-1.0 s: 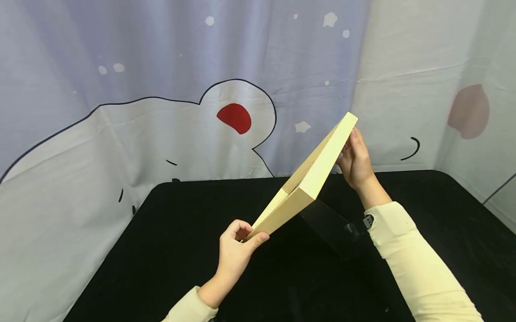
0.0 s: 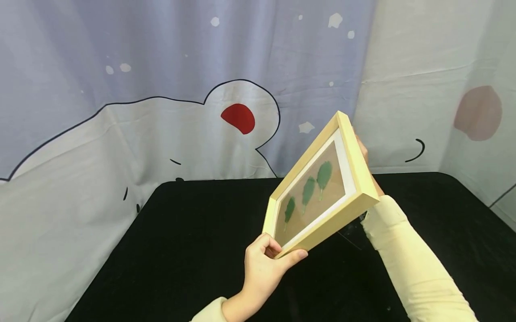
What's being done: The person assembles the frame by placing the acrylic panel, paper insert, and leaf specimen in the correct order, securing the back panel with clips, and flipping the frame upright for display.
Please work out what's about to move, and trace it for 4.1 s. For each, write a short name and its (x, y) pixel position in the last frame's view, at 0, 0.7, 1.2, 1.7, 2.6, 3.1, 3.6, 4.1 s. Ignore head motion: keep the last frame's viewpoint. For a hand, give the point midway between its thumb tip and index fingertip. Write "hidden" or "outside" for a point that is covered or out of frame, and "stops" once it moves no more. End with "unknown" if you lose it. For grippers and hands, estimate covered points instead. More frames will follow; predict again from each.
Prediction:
left hand: (290, 254) (280, 246) (258, 196) (270, 178) (286, 178) stops
right hand: (351, 142) (350, 134) (377, 156) (397, 184) (354, 194) stops

